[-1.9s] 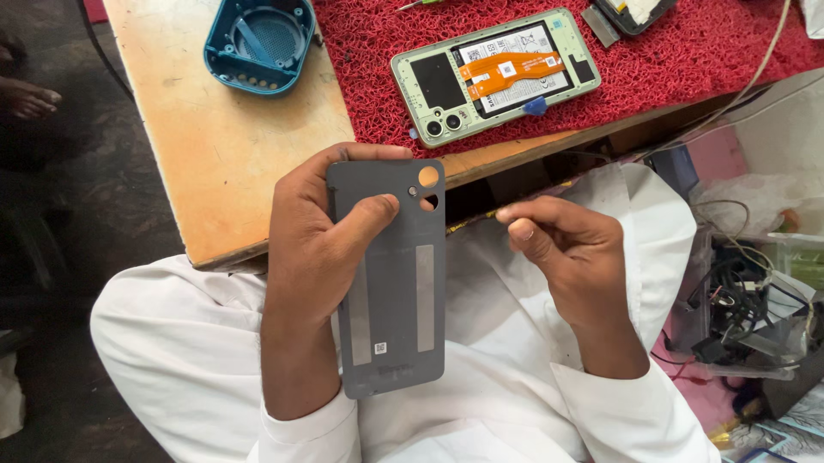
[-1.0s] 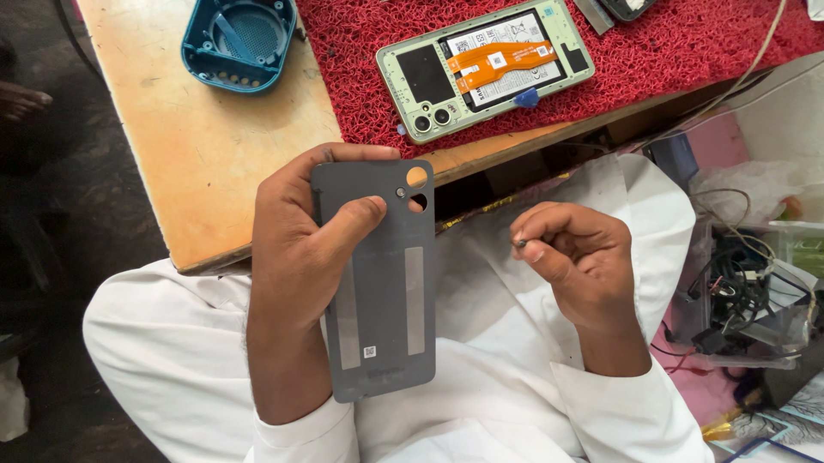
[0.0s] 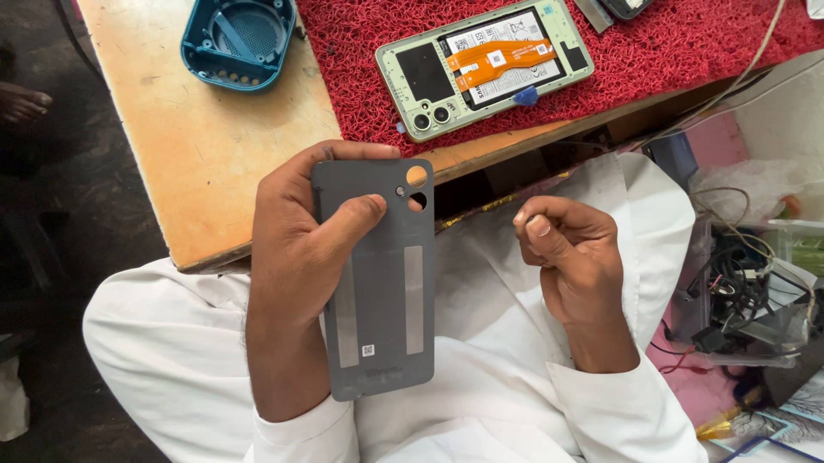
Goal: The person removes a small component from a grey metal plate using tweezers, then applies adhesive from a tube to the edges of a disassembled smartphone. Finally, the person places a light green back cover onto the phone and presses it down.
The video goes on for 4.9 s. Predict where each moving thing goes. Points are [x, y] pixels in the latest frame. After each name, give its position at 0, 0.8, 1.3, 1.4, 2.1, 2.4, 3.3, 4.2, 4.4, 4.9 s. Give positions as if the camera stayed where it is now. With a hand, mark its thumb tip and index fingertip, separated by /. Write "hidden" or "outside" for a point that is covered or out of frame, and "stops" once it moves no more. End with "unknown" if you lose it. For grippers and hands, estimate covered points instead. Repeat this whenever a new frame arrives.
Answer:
grey phone back cover plate: [379, 279] [376, 278] [367, 206] [373, 203] [303, 186] [289, 186] [304, 195] [396, 137] [416, 135] [439, 128]
metal tweezers: hidden [531, 224] [539, 262] [584, 272] [448, 282] [400, 285] [401, 297] [491, 224] [501, 226] [515, 211]
left hand: [377, 200]/[390, 158] [373, 200]/[384, 159] [266, 141]/[282, 75] [246, 140]/[269, 74] [145, 217]/[261, 106] [134, 232]/[256, 108] [159, 228]/[288, 108] [403, 229]/[243, 109] [405, 222]/[262, 117] [425, 227]/[290, 137]
right hand: [535, 224]/[523, 218] [515, 233]/[528, 205] [515, 261]/[506, 262] [549, 255]/[519, 247] [434, 294]/[430, 244] [392, 292]/[397, 264] [392, 302]/[400, 284] [492, 243]/[488, 211] [495, 236]/[495, 208] [509, 214]/[499, 202]

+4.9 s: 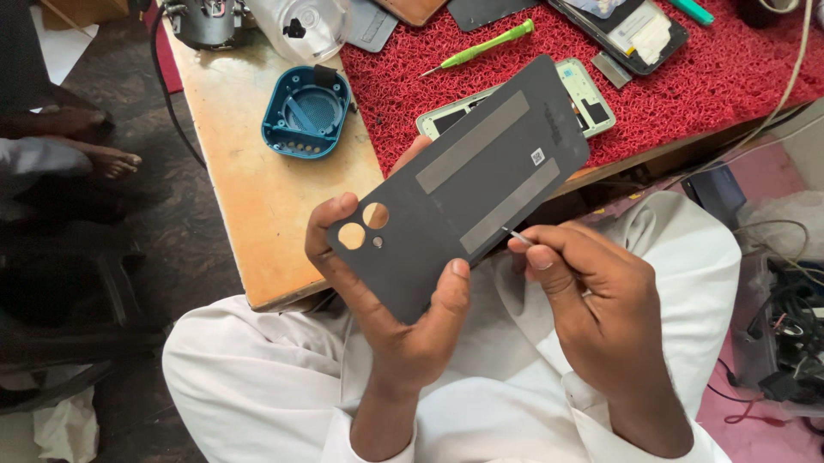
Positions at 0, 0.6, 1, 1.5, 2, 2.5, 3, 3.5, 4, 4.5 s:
grey phone back cover plate: [460, 189] [461, 184] [467, 178] [484, 168] [493, 159] [490, 158] [496, 162] [486, 167] [505, 146] [507, 143]
metal tweezers: [536, 248] [546, 258] [551, 252] [559, 238] [545, 223] [538, 225] [529, 234] [532, 235] [543, 223] [564, 239]
left hand: [455, 267]/[348, 206] [461, 261]/[354, 208] [468, 259]/[356, 208] [477, 257]/[368, 206] [491, 250]/[378, 199] [490, 247]/[378, 199] [491, 247]/[380, 200] [487, 244]/[382, 195] [472, 235]/[397, 169] [474, 233]/[438, 187]
right hand: [530, 251]/[521, 241] [521, 249]/[527, 236] [523, 240]/[531, 228] [531, 232]/[541, 219] [537, 226]/[540, 210] [536, 225]/[540, 215] [531, 234]/[534, 222] [525, 234]/[535, 220] [534, 232]/[543, 218] [533, 227]/[547, 217]

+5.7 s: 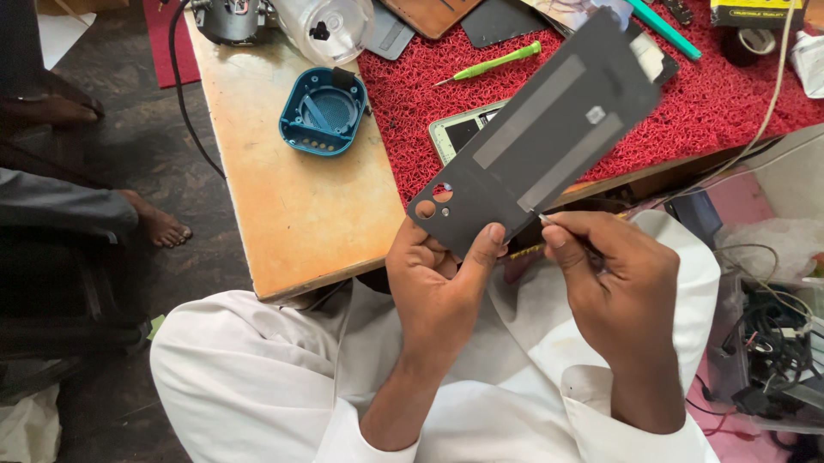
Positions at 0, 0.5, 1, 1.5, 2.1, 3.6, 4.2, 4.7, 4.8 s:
metal tweezers: [561, 231] [549, 223] [555, 225] [546, 221] [540, 223] [538, 223] [541, 222] [552, 232] [542, 225]
left hand: [495, 230]/[470, 196] [494, 226]/[473, 197] [496, 221]/[472, 193] [498, 225]/[473, 193] [494, 221]/[473, 191] [494, 222]/[483, 188] [496, 236]/[486, 198] [495, 232]/[485, 191] [494, 232]/[484, 191]
right hand: [548, 228]/[554, 219] [547, 222]/[548, 217] [540, 221]/[550, 218] [538, 220]/[548, 215] [530, 221]/[537, 217] [535, 224]/[533, 222] [541, 226]/[542, 216] stops

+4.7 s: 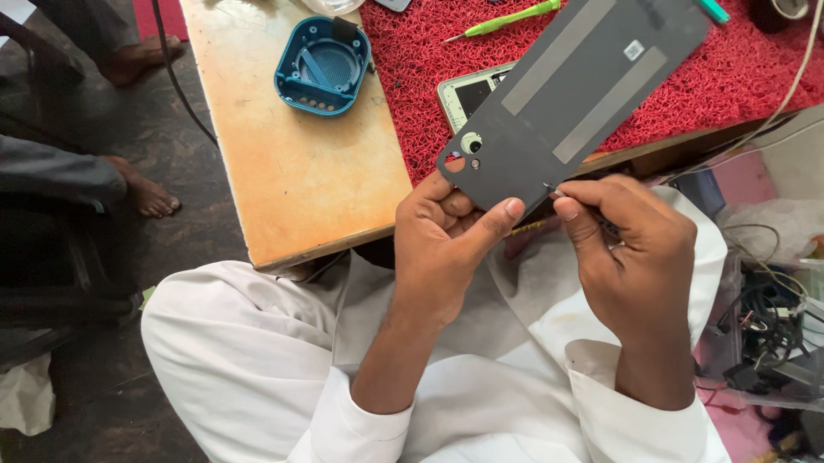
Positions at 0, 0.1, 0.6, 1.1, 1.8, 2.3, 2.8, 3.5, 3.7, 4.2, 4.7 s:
grey phone back cover plate: [569, 90] [568, 90] [559, 84] [547, 78] [538, 85] [535, 80] [526, 80] [547, 86] [544, 84] [520, 97] [525, 98]
metal tweezers: [574, 207] [563, 200] [556, 196] [554, 202] [557, 201] [566, 209] [566, 203] [569, 214] [577, 212] [551, 197] [545, 195]
left hand: [514, 206]/[504, 162] [513, 206]/[502, 162] [512, 200]/[500, 166] [507, 196]/[491, 163] [504, 196]/[490, 165] [504, 195]/[488, 164] [502, 189]/[486, 161] [499, 191]/[489, 164] [497, 189]/[486, 163] [474, 177]/[472, 148] [475, 175]/[474, 148]
right hand: [557, 199]/[564, 192] [557, 198]/[559, 188] [554, 196]/[553, 192] [550, 202]/[555, 191] [544, 190]/[543, 180] [536, 198]/[544, 185] [549, 195]/[564, 181] [547, 203]/[553, 192] [554, 201]/[565, 188] [543, 195]/[547, 178] [535, 188]/[533, 172]

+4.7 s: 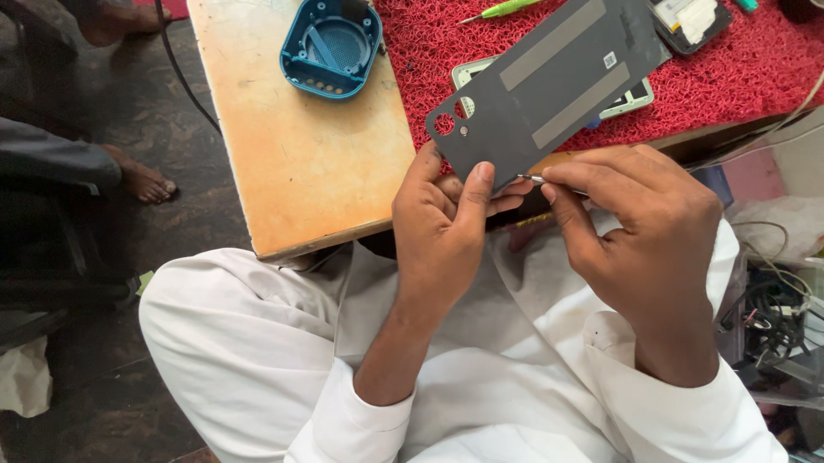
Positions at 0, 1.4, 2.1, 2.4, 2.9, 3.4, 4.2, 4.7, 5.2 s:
grey phone back cover plate: [543, 85] [547, 88] [541, 78] [541, 75] [537, 71] [527, 65] [513, 63] stops
metal tweezers: [561, 188] [565, 197] [546, 187] [556, 198] [556, 191] [546, 186] [541, 193] [530, 186] [524, 190]
left hand: [486, 165]/[485, 137] [487, 164]/[488, 142] [484, 163]/[482, 144] [484, 164]/[482, 149] [485, 163]/[480, 146] [480, 160]/[478, 143] [477, 161]/[473, 141] [478, 165]/[475, 155] [474, 165]/[473, 152]
right hand: [551, 180]/[550, 164] [538, 187]/[551, 175] [531, 182]/[533, 176] [531, 188]/[537, 180] [529, 184]/[538, 176] [530, 181]/[534, 172] [520, 183]/[528, 174] [520, 183]/[522, 175] [516, 182]/[517, 178]

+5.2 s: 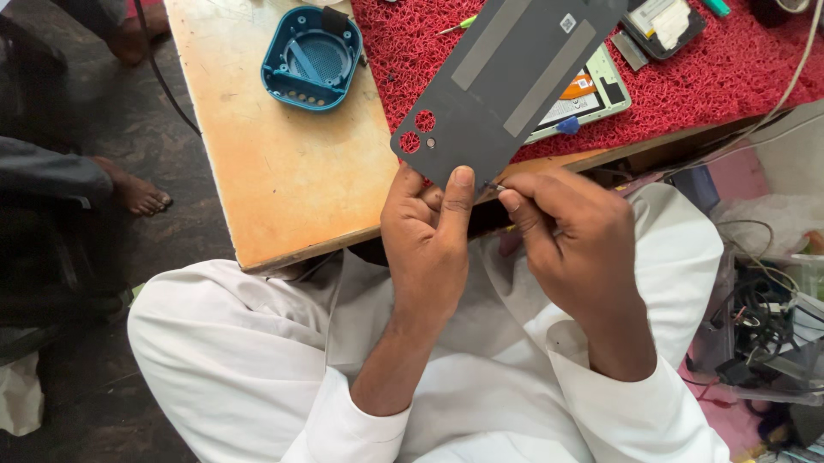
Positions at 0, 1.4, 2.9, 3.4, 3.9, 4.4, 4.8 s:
metal tweezers: [514, 197] [523, 204] hidden hidden [594, 258] hidden hidden
small black adhesive scrap: hidden hidden [584, 217] [586, 209] [588, 200] [611, 206] hidden
left hand: [464, 173]/[463, 160] [465, 172]/[473, 179] [455, 169]/[468, 158] stops
right hand: [506, 189]/[506, 186] [496, 193]/[504, 188] [593, 228]/[586, 211] [605, 211]/[582, 200] [589, 219]/[593, 204] [615, 216]/[605, 203] [638, 211]/[603, 205]

